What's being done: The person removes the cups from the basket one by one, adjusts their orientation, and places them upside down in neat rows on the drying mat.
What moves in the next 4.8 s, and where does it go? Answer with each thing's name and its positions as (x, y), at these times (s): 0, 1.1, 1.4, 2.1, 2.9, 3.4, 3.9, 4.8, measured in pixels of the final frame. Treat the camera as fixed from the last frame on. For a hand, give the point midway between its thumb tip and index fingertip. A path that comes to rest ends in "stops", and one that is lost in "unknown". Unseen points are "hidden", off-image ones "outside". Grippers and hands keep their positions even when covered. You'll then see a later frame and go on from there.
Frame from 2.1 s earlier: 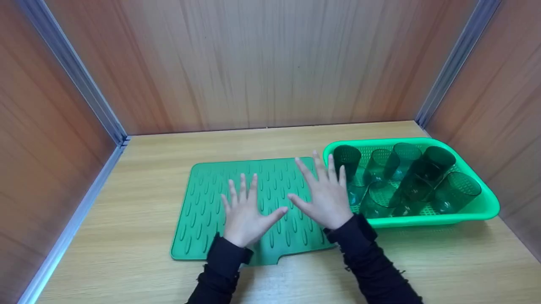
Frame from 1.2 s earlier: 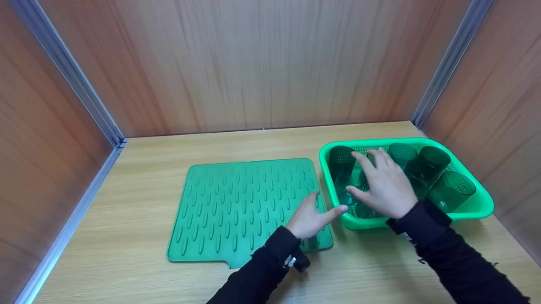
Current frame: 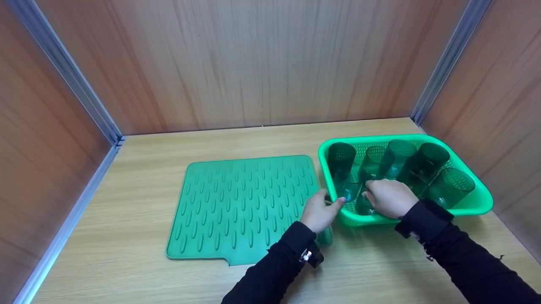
translucent orange-pink cup: (369, 199) (364, 173) (345, 165) (310, 178) (293, 185) (272, 176) (232, 165) (202, 168)
left hand: (338, 198) (337, 199) (329, 192) (286, 169) (279, 173) (264, 162) (231, 153) (199, 158)
right hand: (364, 197) (366, 167) (353, 165) (322, 179) (305, 192) (305, 194) (297, 219) (301, 244)

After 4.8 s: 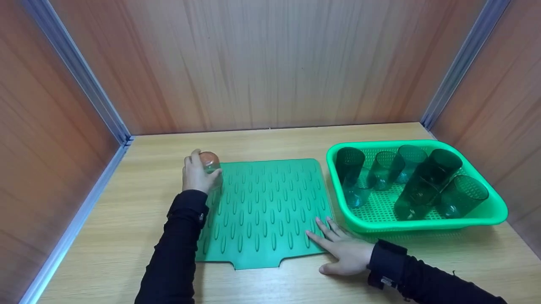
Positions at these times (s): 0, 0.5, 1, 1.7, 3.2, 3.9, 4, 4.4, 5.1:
translucent blue cup: (358, 191) (358, 191) (358, 191) (358, 191) (356, 192) (355, 189) (355, 187) (357, 168) (338, 159)
left hand: (206, 160) (203, 160) (203, 159) (244, 161) (346, 208) (346, 207) (346, 208) (347, 207) (325, 192)

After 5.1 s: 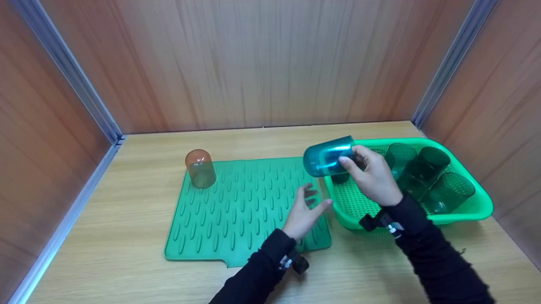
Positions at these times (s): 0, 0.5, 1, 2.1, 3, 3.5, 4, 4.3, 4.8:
translucent blue cup: (329, 157) (309, 178) (300, 183) (291, 179) (261, 166) (253, 166) stops
left hand: (317, 190) (286, 171) (286, 173) (280, 168) (258, 157) (248, 158) (247, 156) stops
right hand: (337, 160) (320, 183) (309, 190) (302, 204) (295, 247) unknown

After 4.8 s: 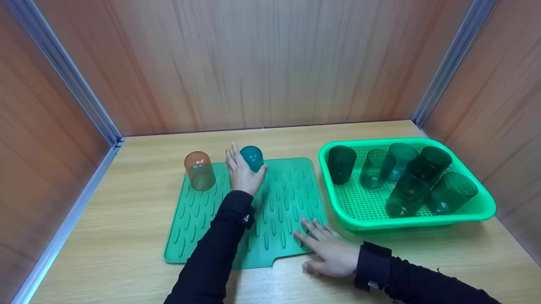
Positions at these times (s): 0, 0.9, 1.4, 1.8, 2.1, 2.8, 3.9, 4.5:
dark smoky cup: (341, 164) (341, 164) (341, 164) (341, 164) (339, 165) (339, 166) (333, 155) (321, 164)
left hand: (246, 153) (308, 182) (341, 204) (340, 205) (340, 207) (340, 206) (335, 202) (304, 180)
right hand: (294, 248) (319, 182) (329, 154) (328, 153) (331, 162) (334, 170) (337, 159) (332, 167)

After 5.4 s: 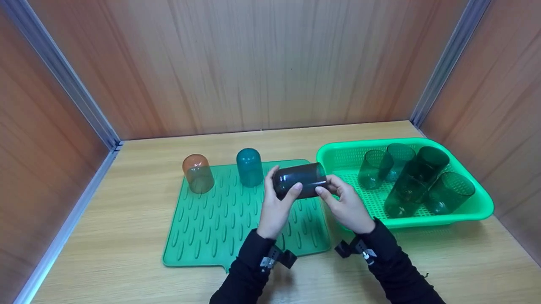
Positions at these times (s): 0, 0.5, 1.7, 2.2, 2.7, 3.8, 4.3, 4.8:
dark smoky cup: (299, 181) (295, 181) (295, 166) stops
left hand: (284, 174) (284, 171) (290, 159) (289, 163) (289, 161) (293, 159) (309, 173) (336, 195)
right hand: (312, 188) (306, 202) (297, 253) (298, 253) unknown

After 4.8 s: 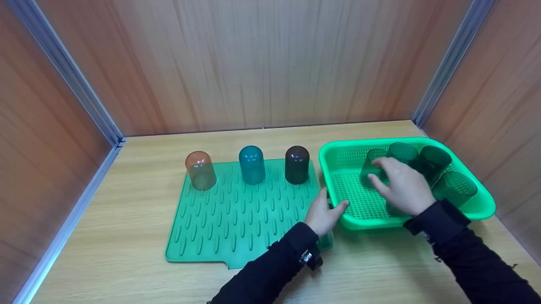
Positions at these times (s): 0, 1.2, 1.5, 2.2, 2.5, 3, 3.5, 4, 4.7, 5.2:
translucent amber cup: (402, 203) (401, 199) (399, 198) (361, 179) (340, 176) (318, 177) (298, 189) (291, 190) (232, 190) (205, 197)
left hand: (338, 193) (339, 195) (338, 194) (337, 194) (333, 196) (297, 182) (284, 177) (279, 178) (230, 182) (202, 187)
right hand: (367, 169) (395, 199) (394, 195) (365, 176) (349, 173) (329, 174) (307, 186) (300, 190) (290, 223) (293, 237)

